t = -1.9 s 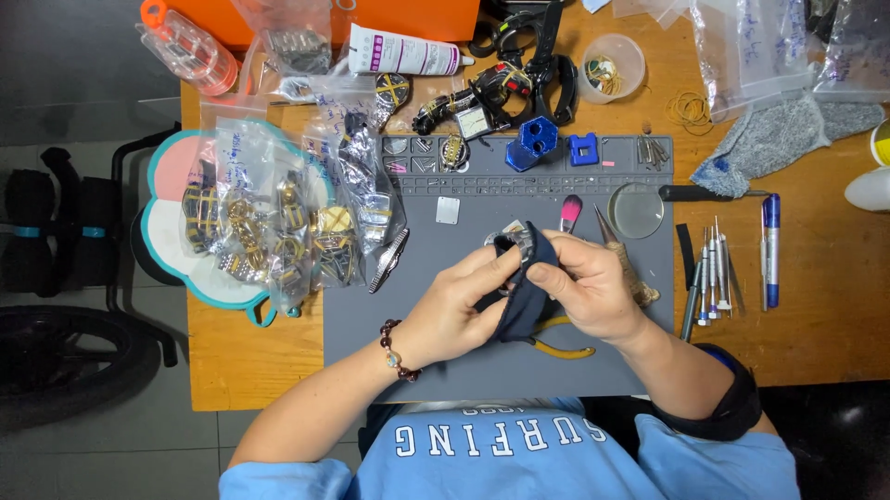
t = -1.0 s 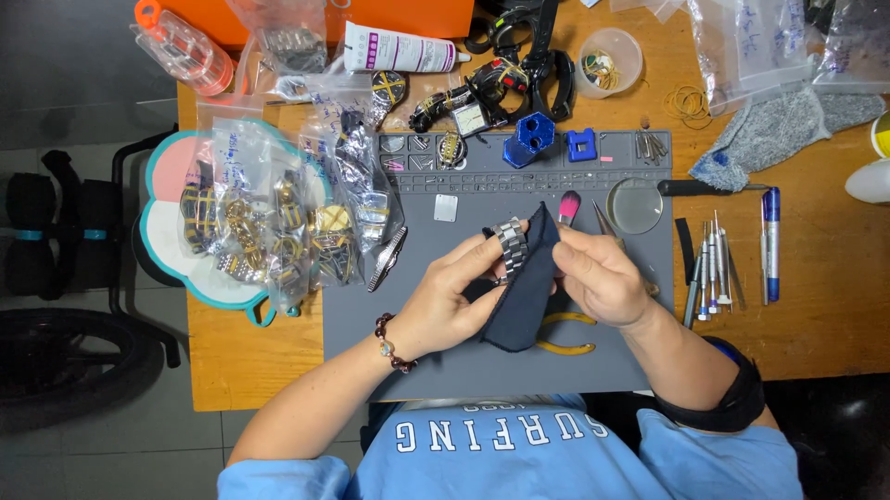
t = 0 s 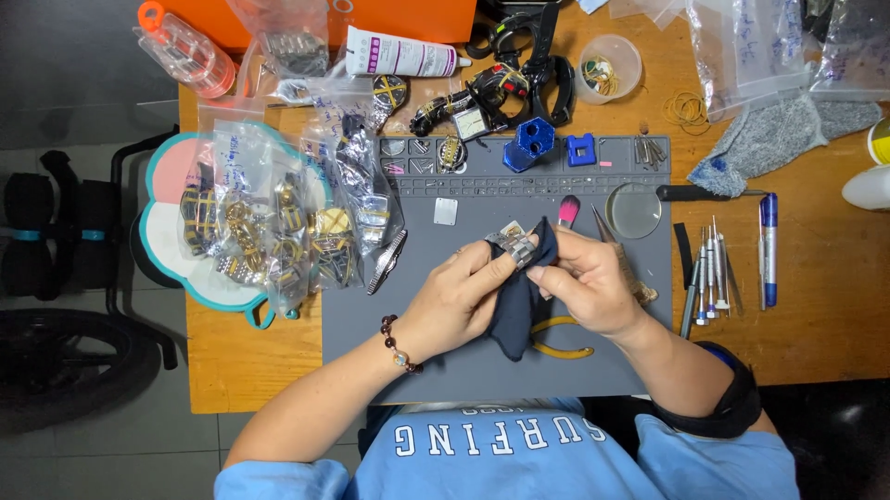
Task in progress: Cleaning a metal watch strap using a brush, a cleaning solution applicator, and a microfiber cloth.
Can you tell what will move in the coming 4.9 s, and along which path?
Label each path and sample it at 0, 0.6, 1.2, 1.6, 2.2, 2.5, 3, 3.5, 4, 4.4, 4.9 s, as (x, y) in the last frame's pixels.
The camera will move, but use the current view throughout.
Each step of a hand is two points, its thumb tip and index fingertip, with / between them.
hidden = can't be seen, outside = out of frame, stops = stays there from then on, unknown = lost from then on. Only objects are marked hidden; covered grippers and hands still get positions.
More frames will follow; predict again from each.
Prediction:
silver metal watch strap with case: (519, 249) (518, 258) (502, 244) (510, 255) (509, 255) (516, 253) (504, 252) (487, 242) (498, 254) (485, 235) (495, 238)
dark navy microfiber cloth: (519, 296) (531, 293) (510, 296) (500, 320) (498, 314) (501, 318) (508, 297) (499, 296) (496, 307) (494, 304) (525, 271)
left hand: (493, 275)/(525, 256) (515, 301)/(521, 247) (500, 273)/(508, 230) (518, 302)/(517, 232) (510, 304)/(515, 243) (514, 313)/(527, 254) (499, 295)/(510, 226) (481, 252)/(496, 239) (492, 262)/(509, 261) (480, 241)/(494, 219) (495, 269)/(496, 222)
right hand: (531, 269)/(521, 262) (543, 263)/(538, 282) (530, 264)/(524, 225) (520, 278)/(522, 278) (514, 290)/(516, 282) (517, 288)/(524, 285) (529, 280)/(532, 282) (517, 260)/(501, 262) (499, 280)/(505, 285) (506, 264)/(494, 255) (564, 228)/(536, 232)

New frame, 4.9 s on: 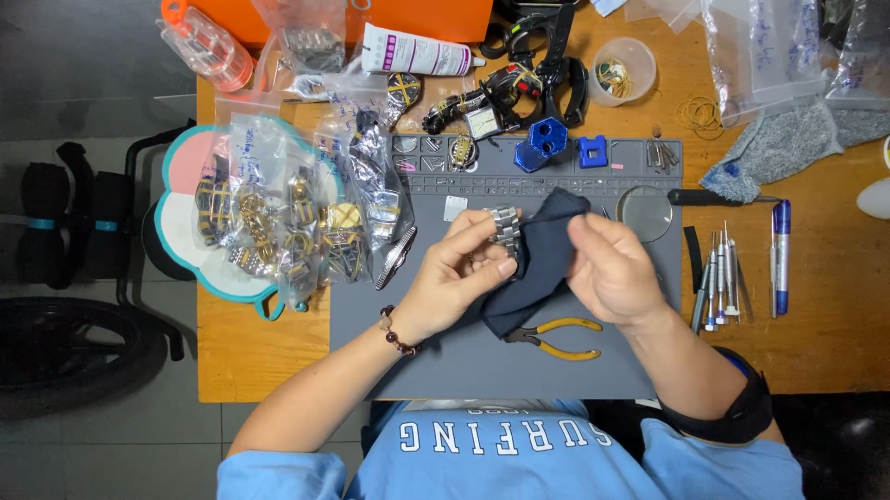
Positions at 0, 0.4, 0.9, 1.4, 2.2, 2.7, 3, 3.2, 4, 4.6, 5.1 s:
silver metal watch strap with case: (506, 233) (499, 234) (505, 222) (506, 235) (502, 236) (524, 247) (534, 266) (530, 264) (534, 261) (544, 264) (545, 267)
dark navy microfiber cloth: (535, 267) (600, 300) (544, 291) (546, 274) (528, 257) (517, 290) (525, 306) (527, 308) (527, 302) (531, 300) (535, 311)
left hand: (505, 264)/(508, 217) (497, 254)/(501, 207) (512, 273)/(509, 211) (514, 277)/(507, 210) (509, 271)/(507, 203) (509, 300)/(523, 237) (510, 316)/(536, 254) (507, 316)/(532, 251) (514, 305)/(533, 257) (506, 300)/(542, 257) (520, 327)/(539, 262)
right hand: (575, 225)/(548, 228) (705, 300)/(662, 314) (510, 270)/(515, 254) (559, 252)/(531, 228) (517, 275)/(507, 259) (506, 285)/(501, 273) (521, 299)/(512, 284) (521, 299)/(510, 282) (525, 281)/(511, 267) (527, 290)/(519, 273) (543, 295)/(535, 284)

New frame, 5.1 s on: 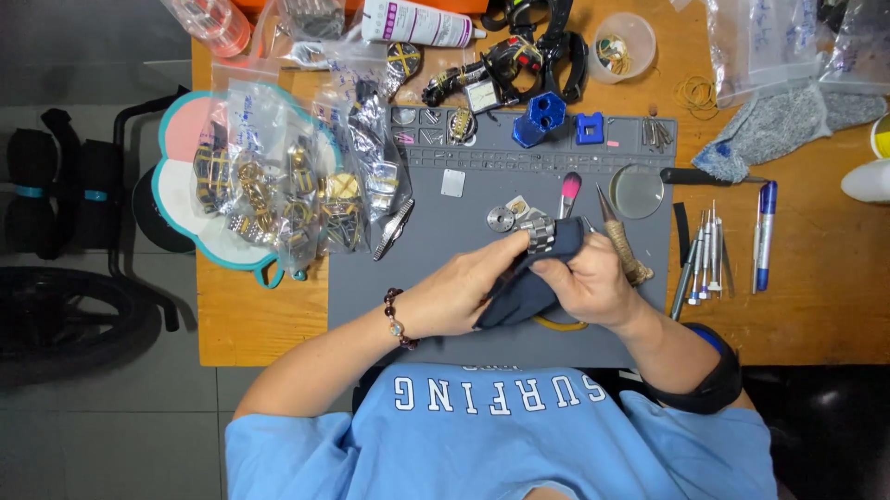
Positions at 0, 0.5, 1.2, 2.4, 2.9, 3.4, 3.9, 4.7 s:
silver metal watch strap with case: (541, 237) (535, 238) (535, 236) (530, 222) (540, 245) (527, 247) (524, 234) hidden
dark navy microfiber cloth: (530, 281) (520, 287) (523, 276) (510, 290) (515, 290) (512, 290) (510, 287) (517, 274)
left hand: (516, 293)/(535, 231) (516, 285)/(536, 226) (516, 277)/(534, 224) (512, 300)/(525, 212) (512, 297)/(540, 251) (505, 253)/(530, 248) (510, 250)/(527, 237) (514, 292)/(522, 259)
right hand: (537, 265)/(530, 254) (522, 268)/(519, 249) (526, 259)/(521, 244) (532, 252)/(526, 248) (530, 269)/(537, 250) (531, 263)/(527, 254) (532, 237)/(536, 256) (561, 237)/(579, 262)

